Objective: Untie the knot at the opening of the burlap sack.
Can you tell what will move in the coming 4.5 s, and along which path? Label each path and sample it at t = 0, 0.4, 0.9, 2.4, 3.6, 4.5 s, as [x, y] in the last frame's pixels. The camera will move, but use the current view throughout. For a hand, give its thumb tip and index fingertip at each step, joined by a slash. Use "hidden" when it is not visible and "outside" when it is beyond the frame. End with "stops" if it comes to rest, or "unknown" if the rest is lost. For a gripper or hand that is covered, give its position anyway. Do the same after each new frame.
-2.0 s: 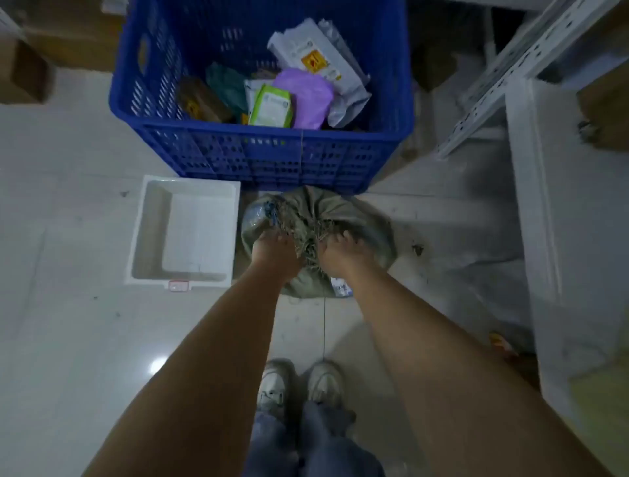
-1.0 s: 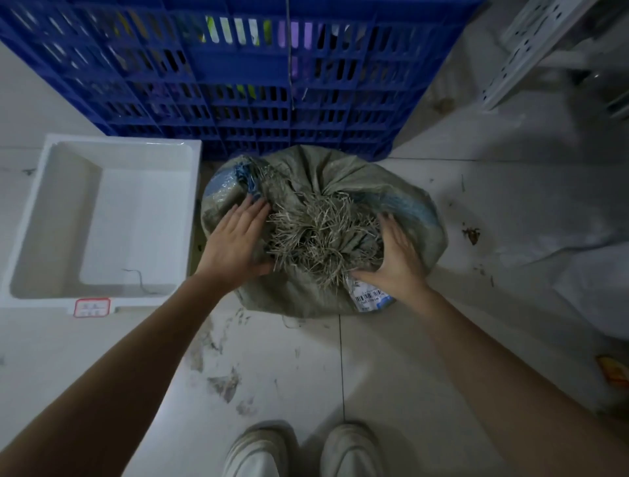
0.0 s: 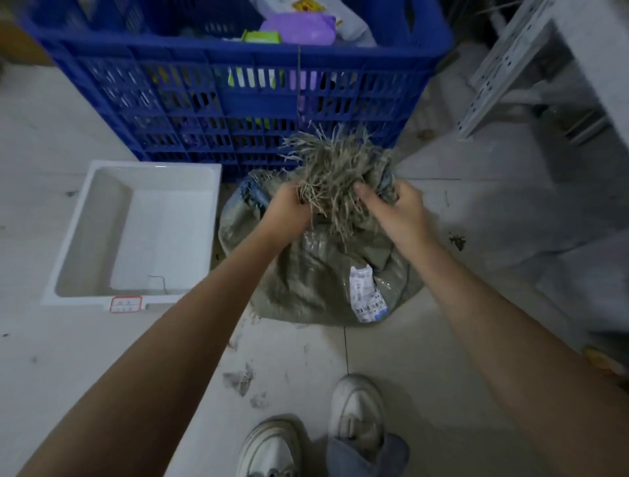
green woven sack: [324, 241] [346, 240] [344, 255] [356, 242] [363, 262] [359, 268]
thin white tie rope: hidden hidden hidden hidden [386, 168] [362, 154]
left hand: [322, 198]/[332, 201] [324, 142]/[319, 156] [328, 126]/[310, 160] [343, 126]/[323, 147] [392, 164]/[365, 146] [359, 162]/[339, 148]
right hand: [360, 176]/[365, 174] [397, 190]/[396, 194] [354, 187]/[358, 171] [407, 128]/[406, 130] [362, 95]/[416, 93] [375, 149]/[369, 138]

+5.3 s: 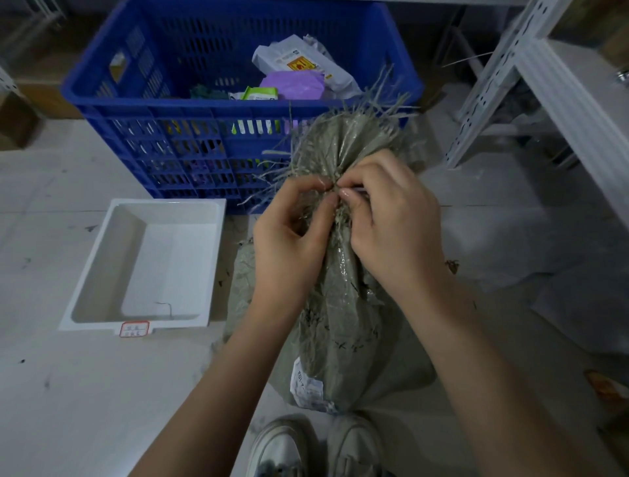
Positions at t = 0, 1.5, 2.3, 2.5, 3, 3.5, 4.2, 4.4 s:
green woven sack: [339, 290] [333, 294] [334, 295] [332, 295] [326, 312] [313, 312] stops
thin white tie rope: [334, 188] hidden [331, 216] [289, 233] [289, 233] [259, 235] [257, 246] [205, 244]
left hand: [333, 195]/[333, 186] [327, 208]/[327, 194] [318, 214]/[319, 225] [298, 213]/[312, 218] [296, 211]/[318, 211] [255, 206]/[260, 221] [251, 247]/[257, 244] [213, 244]/[222, 244]
right hand: [348, 185]/[347, 184] [346, 204]/[340, 202] [350, 214]/[347, 209] [355, 215]/[352, 206] [333, 225]/[331, 202] [326, 247]/[324, 241] [275, 244]/[274, 241] [234, 244]/[231, 243]

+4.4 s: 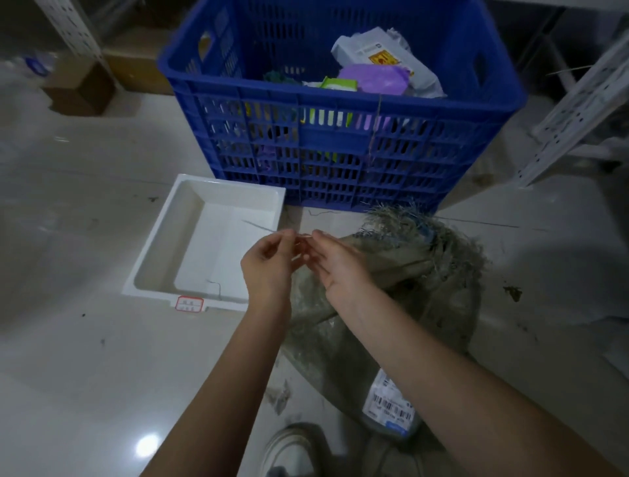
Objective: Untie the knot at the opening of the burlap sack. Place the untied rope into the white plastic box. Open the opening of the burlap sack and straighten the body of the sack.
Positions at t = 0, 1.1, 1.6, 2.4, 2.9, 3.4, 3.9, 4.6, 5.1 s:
green woven sack: [383, 320] [383, 320] [383, 320] [400, 323] [446, 288] [510, 270] [496, 269] [511, 319] [622, 329]
left hand: [289, 234]/[297, 235] [218, 282]/[219, 290] [235, 244]/[222, 237] [408, 271]/[387, 254] [380, 222]/[394, 205] [435, 207]/[394, 228] [315, 197]/[301, 199] [424, 269]/[437, 264] [436, 186]/[461, 201]
right hand: [308, 237]/[303, 235] [229, 276]/[231, 279] [298, 218]/[295, 225] [446, 255]/[456, 274] [449, 198]/[453, 193] [471, 243]/[483, 216] [537, 264]/[557, 236] [518, 304]/[491, 315] [495, 203]/[469, 193]

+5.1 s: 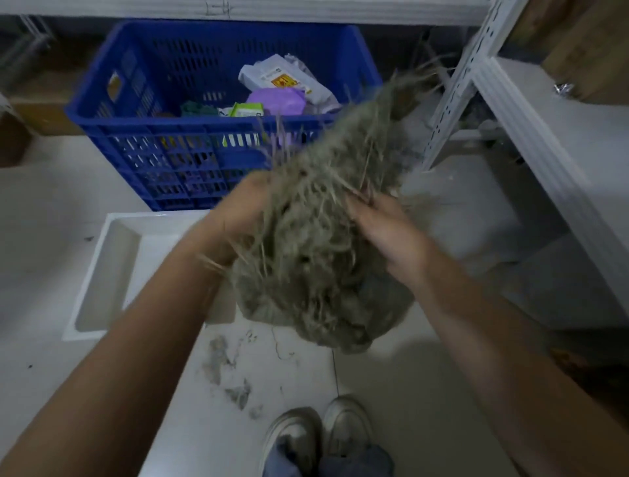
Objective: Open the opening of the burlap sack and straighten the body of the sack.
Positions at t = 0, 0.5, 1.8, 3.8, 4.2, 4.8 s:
green woven sack: [319, 251] [323, 302] [313, 293] hidden [337, 319] [333, 314]
left hand: [299, 187]/[309, 195] [342, 239]/[337, 247] [189, 245]/[187, 249] unknown
right hand: [336, 193]/[324, 188] [317, 249]/[315, 237] [417, 262]/[413, 260] unknown

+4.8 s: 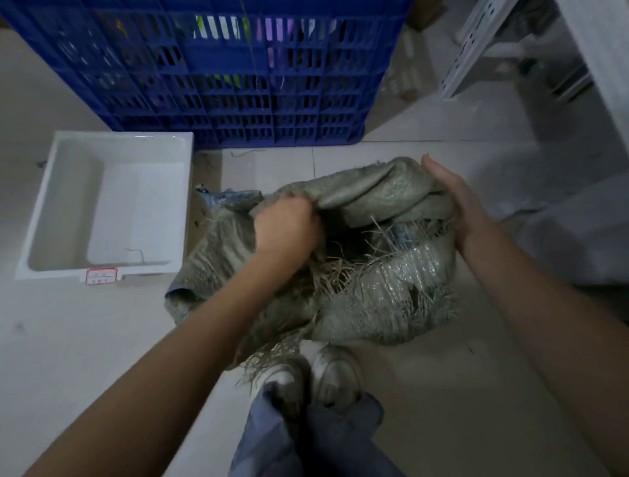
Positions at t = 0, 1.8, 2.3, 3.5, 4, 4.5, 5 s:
green woven sack: [329, 261] [327, 276] [324, 273] hidden [317, 242] [316, 252] [309, 229]
left hand: [314, 208]/[306, 204] [220, 212]/[213, 225] [292, 212]/[294, 201] unknown
right hand: [418, 158]/[390, 174] [390, 223]/[379, 231] [395, 197]/[422, 192] unknown

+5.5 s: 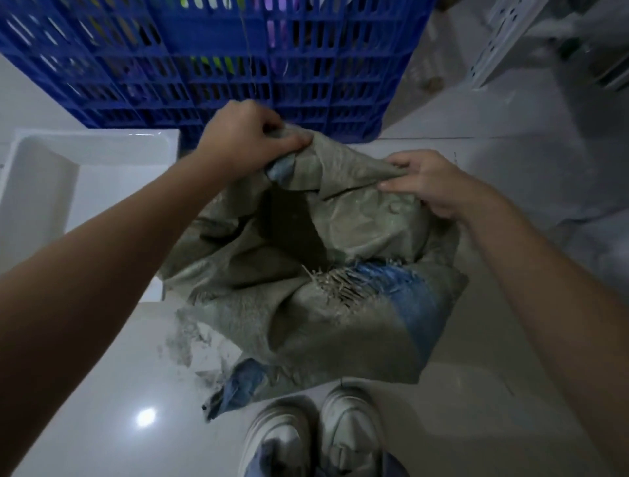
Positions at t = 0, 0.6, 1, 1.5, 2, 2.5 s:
green woven sack: [314, 266] [330, 275] [334, 278] [337, 252] [348, 246] [336, 247]
left hand: [312, 129]/[280, 148] [325, 228]/[309, 204] [349, 289]/[330, 266] [258, 260]/[259, 247] [264, 215]/[294, 166] [321, 304]/[317, 238]
right hand: [377, 189]/[366, 175] [383, 212]/[376, 225] [344, 278]/[342, 266] [389, 256]/[372, 215] [347, 369]/[332, 291] [350, 253]/[342, 199]

